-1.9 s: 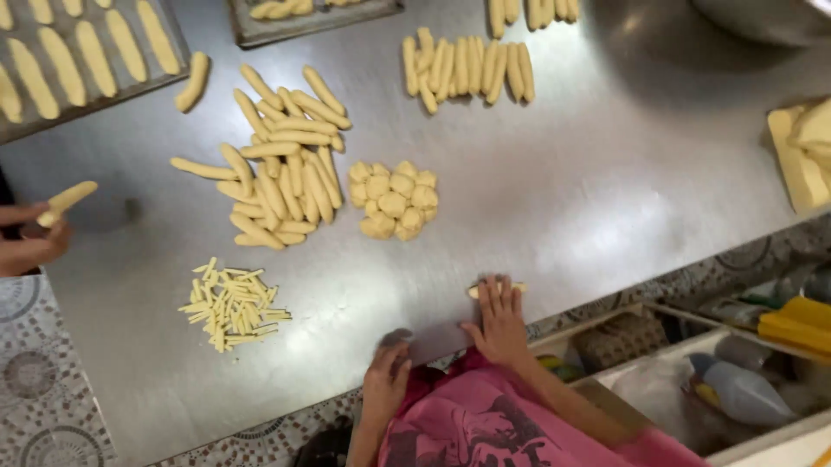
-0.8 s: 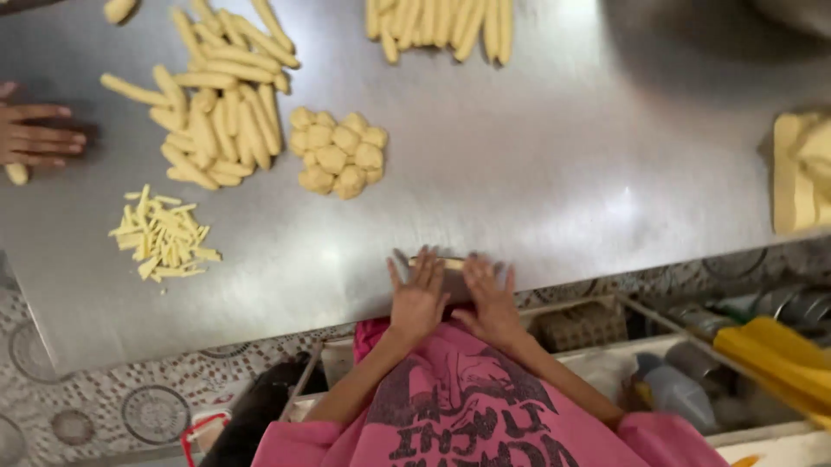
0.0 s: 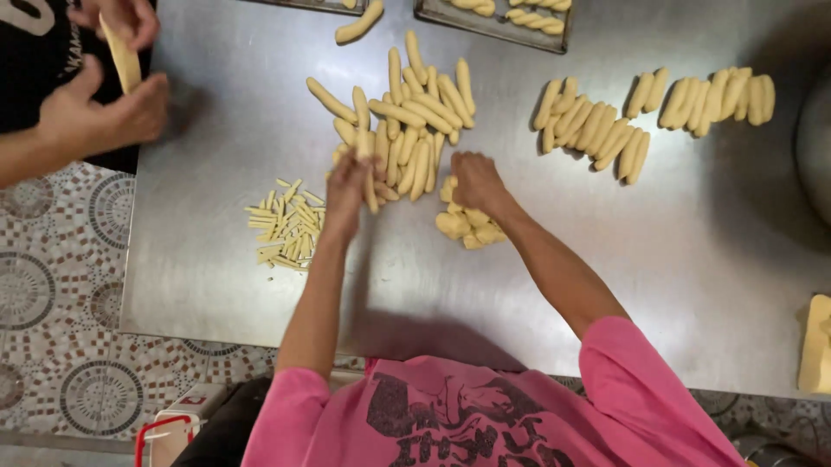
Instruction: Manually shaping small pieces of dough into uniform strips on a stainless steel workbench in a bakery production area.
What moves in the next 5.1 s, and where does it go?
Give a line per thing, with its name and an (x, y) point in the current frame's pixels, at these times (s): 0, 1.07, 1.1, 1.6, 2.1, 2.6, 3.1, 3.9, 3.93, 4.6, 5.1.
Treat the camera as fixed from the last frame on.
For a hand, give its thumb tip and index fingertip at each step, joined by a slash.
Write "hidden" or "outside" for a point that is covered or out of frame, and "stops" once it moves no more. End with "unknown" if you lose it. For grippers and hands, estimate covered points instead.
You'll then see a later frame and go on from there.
yellow dough piece: (367, 175) hidden hidden (330, 124) stops
yellow dough piece: (453, 185) (545, 296) (547, 296) (544, 291) (549, 295) (549, 295) (553, 291) (557, 306) (559, 310) (548, 313) (564, 273)
thin pale cheese stick: hidden hidden hidden hidden (295, 194) (446, 269) (553, 292) hidden hidden hidden hidden
left hand: (370, 162)/(359, 149) (542, 308)/(544, 287) (538, 302)/(539, 282) (289, 193)/(293, 186) (299, 201)/(293, 196) (446, 276)/(441, 261) (549, 294)/(550, 290) (554, 310)/(555, 298) (554, 314)/(554, 303) (536, 327)/(545, 295) (502, 333)/(506, 317)
right hand: (463, 194)/(459, 179) (542, 323)/(553, 292) (542, 321)/(554, 292) (520, 306)/(547, 283) (527, 332)/(538, 323) (481, 296)/(482, 282) (563, 292)/(564, 294) (561, 313)/(567, 303) (559, 318)/(566, 307) (529, 338)/(554, 309) (529, 275)/(553, 243)

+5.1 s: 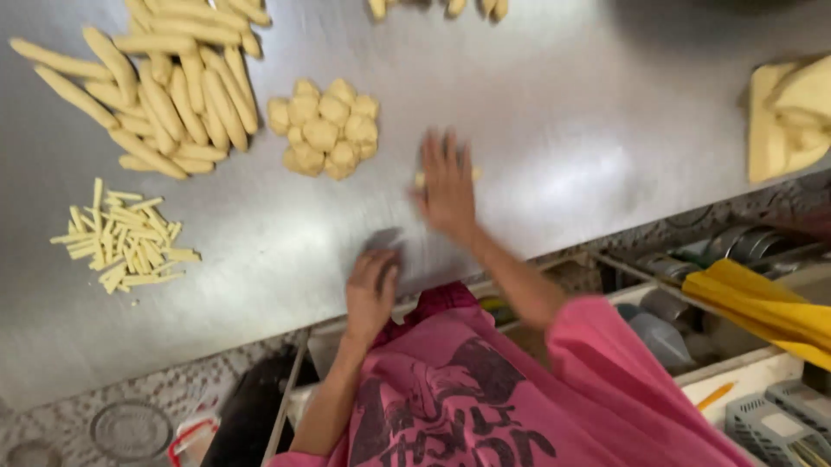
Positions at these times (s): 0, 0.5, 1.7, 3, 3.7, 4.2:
yellow dough piece: (447, 176) (453, 175) (406, 229) (47, 57) stops
yellow dough piece: hidden hidden (359, 135) (380, 166) (473, 232) (464, 233)
left hand: (395, 271)/(394, 252) (489, 147)/(477, 113) (405, 243)/(402, 224) (457, 314)/(455, 281) (469, 251)/(464, 215) (314, 230)/(314, 209)
right hand: (406, 194)/(424, 146) (542, 236)/(564, 200) (368, 140)/(370, 116) (387, 176)/(385, 163) (479, 255)/(472, 218) (456, 251)/(462, 225)

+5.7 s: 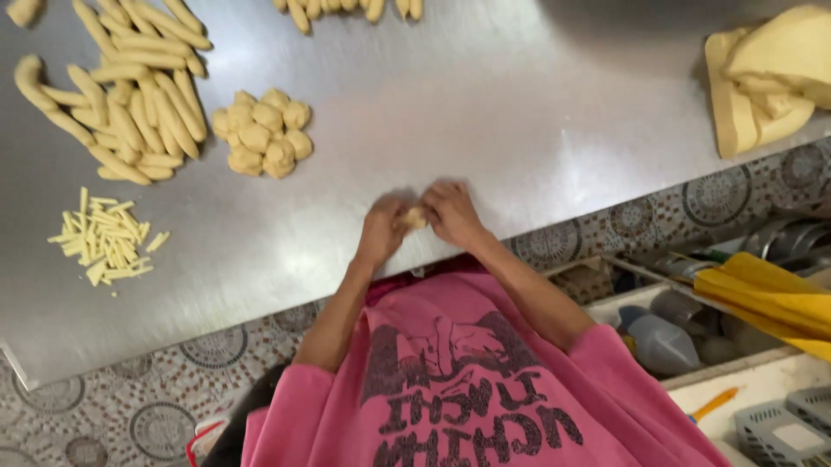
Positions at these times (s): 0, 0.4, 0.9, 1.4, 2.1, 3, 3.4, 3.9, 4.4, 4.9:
yellow dough piece: (414, 217) (415, 228) (408, 238) (410, 211) (412, 212) (340, 254) (110, 144) (101, 144) stops
yellow dough piece: hidden hidden hidden hidden (289, 109) (294, 122) (279, 126) (399, 213) (384, 231) (372, 224)
left hand: (418, 226)/(411, 211) (408, 225)/(405, 212) (393, 256)/(388, 225) (316, 285)/(318, 270) (421, 228)/(393, 188) (302, 239)/(320, 233) (106, 175)/(44, 155) (399, 239)/(399, 203) (233, 247)/(238, 236) (170, 234)/(167, 235)
right hand: (420, 221)/(422, 214) (414, 228)/(417, 214) (394, 270)/(398, 235) (360, 226)/(378, 185) (407, 235)/(405, 192) (308, 136)/(312, 110) (299, 136)/(305, 123) (413, 239)/(400, 207) (382, 255)/(391, 212) (367, 255)/(381, 216)

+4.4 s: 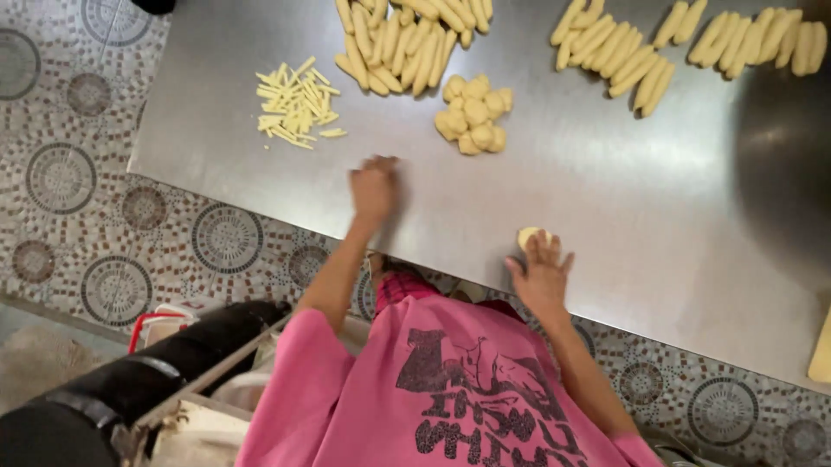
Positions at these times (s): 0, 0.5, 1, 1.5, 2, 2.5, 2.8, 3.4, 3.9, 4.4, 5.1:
yellow dough piece: (531, 240) (528, 229) (545, 238) (541, 237) (537, 243) (566, 183) (523, 240) (532, 244) (457, 220) (350, 35) (350, 35)
yellow dough piece: (495, 139) (495, 139) (495, 139) (495, 139) (495, 139) (495, 139) (495, 139) (495, 139) (493, 137) (508, 165) (560, 227)
left hand: (392, 171)/(400, 165) (354, 126)/(352, 126) (548, 239)/(553, 233) (541, 237)/(539, 231) (539, 250)/(539, 232) (458, 220)/(466, 209) (511, 272)/(521, 230) (534, 268)/(543, 236) (464, 202)/(472, 199) (398, 103)/(398, 70) (537, 245)/(558, 225)
right hand: (506, 258)/(537, 230) (494, 249)/(531, 227) (570, 259)/(582, 247) (545, 241)/(554, 236) (531, 252)/(541, 237) (546, 152)/(586, 135) (493, 248)/(517, 222) (529, 284)/(557, 242) (495, 149)/(500, 121) (501, 177)/(515, 167) (552, 260)/(573, 229)

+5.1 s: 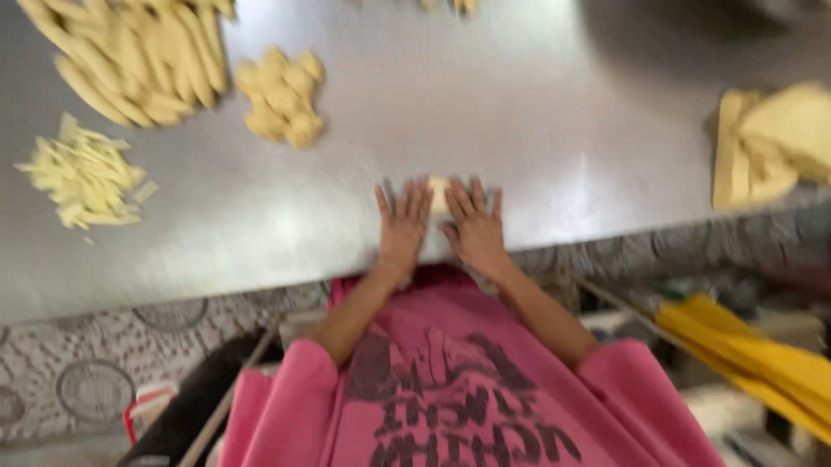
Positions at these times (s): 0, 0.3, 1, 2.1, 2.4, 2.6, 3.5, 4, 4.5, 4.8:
yellow dough piece: (439, 196) (437, 202) (436, 200) (437, 213) (426, 228) (431, 196) (441, 173) (432, 232) (203, 156) (155, 83)
yellow dough piece: hidden hidden hidden (303, 136) (303, 136) (303, 136) (303, 136) (303, 136) (299, 131) (287, 140)
thin pale cheese stick: (144, 192) (144, 192) (292, 204) hidden hidden hidden hidden hidden hidden hidden
left hand: (423, 225)/(435, 196) (359, 230)/(369, 210) (286, 212)/(286, 213) (435, 217)/(432, 198) (421, 236)/(420, 207) (360, 228)/(361, 206) (442, 192)/(429, 144) (450, 246)/(452, 227) (164, 142)/(158, 125) (136, 149)/(112, 113)
right hand: (443, 234)/(449, 195) (420, 248)/(431, 209) (410, 237)/(425, 206) (438, 221)/(444, 205) (418, 252)/(430, 216) (400, 193)/(424, 153) (437, 194)/(459, 141) (483, 216)/(502, 190) (304, 127)/(315, 106) (293, 149)/(303, 137)

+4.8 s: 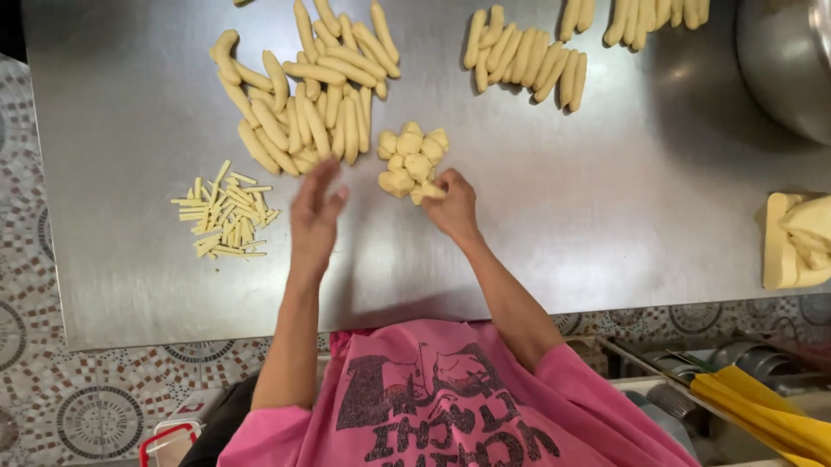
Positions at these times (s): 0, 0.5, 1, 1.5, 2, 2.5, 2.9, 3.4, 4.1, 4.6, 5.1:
yellow dough piece: (432, 191) (541, 248) (538, 259) (518, 268) (524, 254) (545, 253) (530, 258) (527, 258) (538, 195) (532, 257) (544, 240)
thin pale cheese stick: hidden hidden hidden (257, 260) (332, 247) (540, 251) hidden hidden hidden hidden hidden
left hand: (352, 194)/(333, 160) (524, 278)/(535, 247) (514, 269)/(522, 242) (257, 259)/(259, 256) (341, 257)/(336, 250) (537, 257)/(540, 241) (521, 256)/(520, 254) (523, 265)/(521, 250) (426, 279)/(426, 264) (548, 295)/(551, 265) (565, 263)/(566, 230)
right hand: (433, 198)/(444, 189) (546, 273)/(553, 248) (533, 283)/(549, 244) (503, 280)/(530, 249) (501, 283)/(527, 250) (559, 266)/(564, 248) (534, 259)/(540, 258) (527, 267)/(530, 254) (514, 160)/(553, 131) (563, 305)/(591, 273) (591, 323)/(605, 307)

